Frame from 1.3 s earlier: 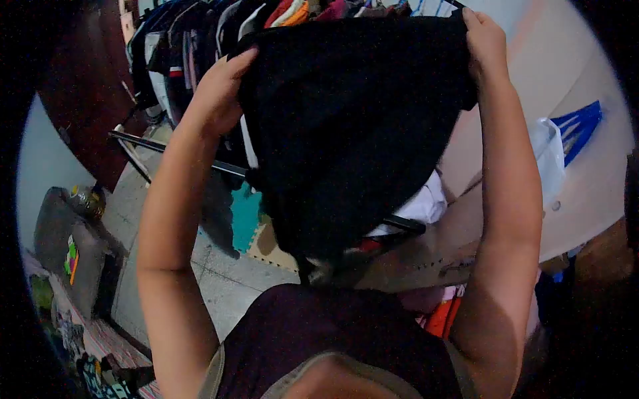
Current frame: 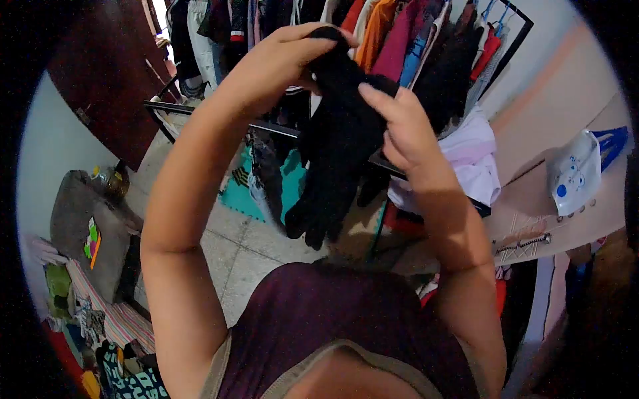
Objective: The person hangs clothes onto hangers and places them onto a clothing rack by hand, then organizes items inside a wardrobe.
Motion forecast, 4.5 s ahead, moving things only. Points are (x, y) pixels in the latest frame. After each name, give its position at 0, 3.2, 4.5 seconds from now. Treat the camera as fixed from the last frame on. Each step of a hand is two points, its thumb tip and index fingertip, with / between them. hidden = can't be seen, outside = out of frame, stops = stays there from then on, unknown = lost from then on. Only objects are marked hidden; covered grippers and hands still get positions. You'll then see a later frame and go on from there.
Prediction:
black garment: (336, 140) (382, 98) (408, 139)
left hand: (329, 43)/(349, 42) outside (481, 71)/(469, 67)
right hand: (365, 82)/(346, 83) (554, 41)/(547, 42) (482, 51)/(478, 40)

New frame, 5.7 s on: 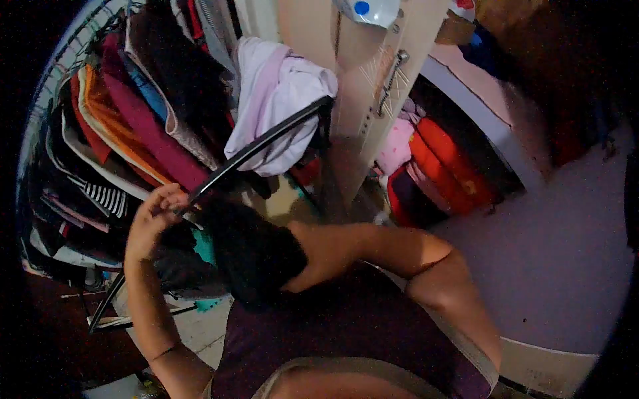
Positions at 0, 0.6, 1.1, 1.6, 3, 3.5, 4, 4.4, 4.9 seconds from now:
black garment: (255, 251) (222, 232) (237, 188) (229, 171) (318, 117) (321, 120) (308, 119) (310, 112) (413, 36)
blue rolled socks: hidden hidden hidden hidden outside (390, 15) stops
navy blue garment: (484, 48) (484, 48) (484, 48) (484, 48) (484, 48) (479, 46) (543, 76) (538, 75) (518, 28)
left hand: (174, 216)/(178, 188) (279, 236)/(276, 208) (242, 214)/(241, 185) (240, 191)/(230, 170) (301, 81)/(293, 91) (298, 80)/(293, 91) (279, 80)/(278, 88) (293, 74)/(279, 83) (406, 74)/(386, 56)
right hand: (288, 295)/(261, 269) (244, 259)/(231, 245) (272, 180)/(270, 154) (397, 73)/(393, 67) outside (485, 37)/(487, 36) (539, 45)/(542, 45) (533, 43)/(537, 44) (472, 4)/outside

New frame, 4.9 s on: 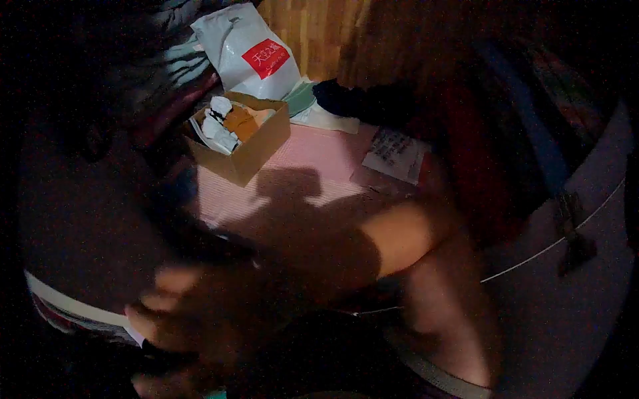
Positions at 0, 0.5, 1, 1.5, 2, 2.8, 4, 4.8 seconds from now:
black garment: (170, 357) outside (216, 395) (323, 63) (364, 96) stops
cream wardrobe door: (95, 214) (95, 214) (95, 214) (95, 214) (55, 213) (59, 216) (95, 200) (98, 187)
white plastic bag with red label: (250, 55) (250, 55) (250, 55) (250, 55) (250, 55) (247, 37) (316, 66) (327, 72)
left hand: (210, 343)/(185, 311) (254, 352)/(209, 311) (246, 356)/(185, 329) (231, 364)/(176, 338) (213, 322)/(211, 324) (205, 308)/(169, 289) (234, 313)/(228, 292) (239, 317)/(231, 301)
right hand: (158, 292)/(117, 241) (212, 394)/(168, 397) outside (333, 6)/outside (183, 144)/(178, 138) (209, 74)/(215, 62) (305, 123)/(305, 116) (358, 42)/(356, 35)

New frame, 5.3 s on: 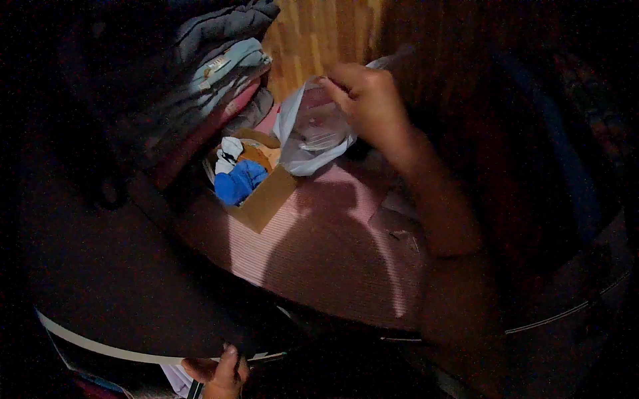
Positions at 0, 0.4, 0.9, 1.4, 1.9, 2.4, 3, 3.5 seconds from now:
cream wardrobe door: (115, 269) (106, 270) (88, 245) (68, 190) (82, 168) (115, 169) (209, 135) (173, 211)
white plastic bag with red label: (315, 128) (292, 145) (232, 205) (326, 102) (276, 86) (281, 90) stops
left hand: (248, 364)/(242, 351) (228, 363)/(222, 351) (196, 348)/(199, 345) (177, 337)/(181, 329) (176, 287)/(179, 276) (204, 280)/(208, 268) (240, 183)/(243, 173) (185, 300)/(189, 294)
right hand: (324, 85)/(332, 82) (300, 128)/(310, 123) (189, 225)/(195, 189) (304, 123)/(327, 107) (278, 124)/(300, 120) (308, 140)/(312, 137) (258, 162)/(260, 162) (225, 240)/(231, 231)

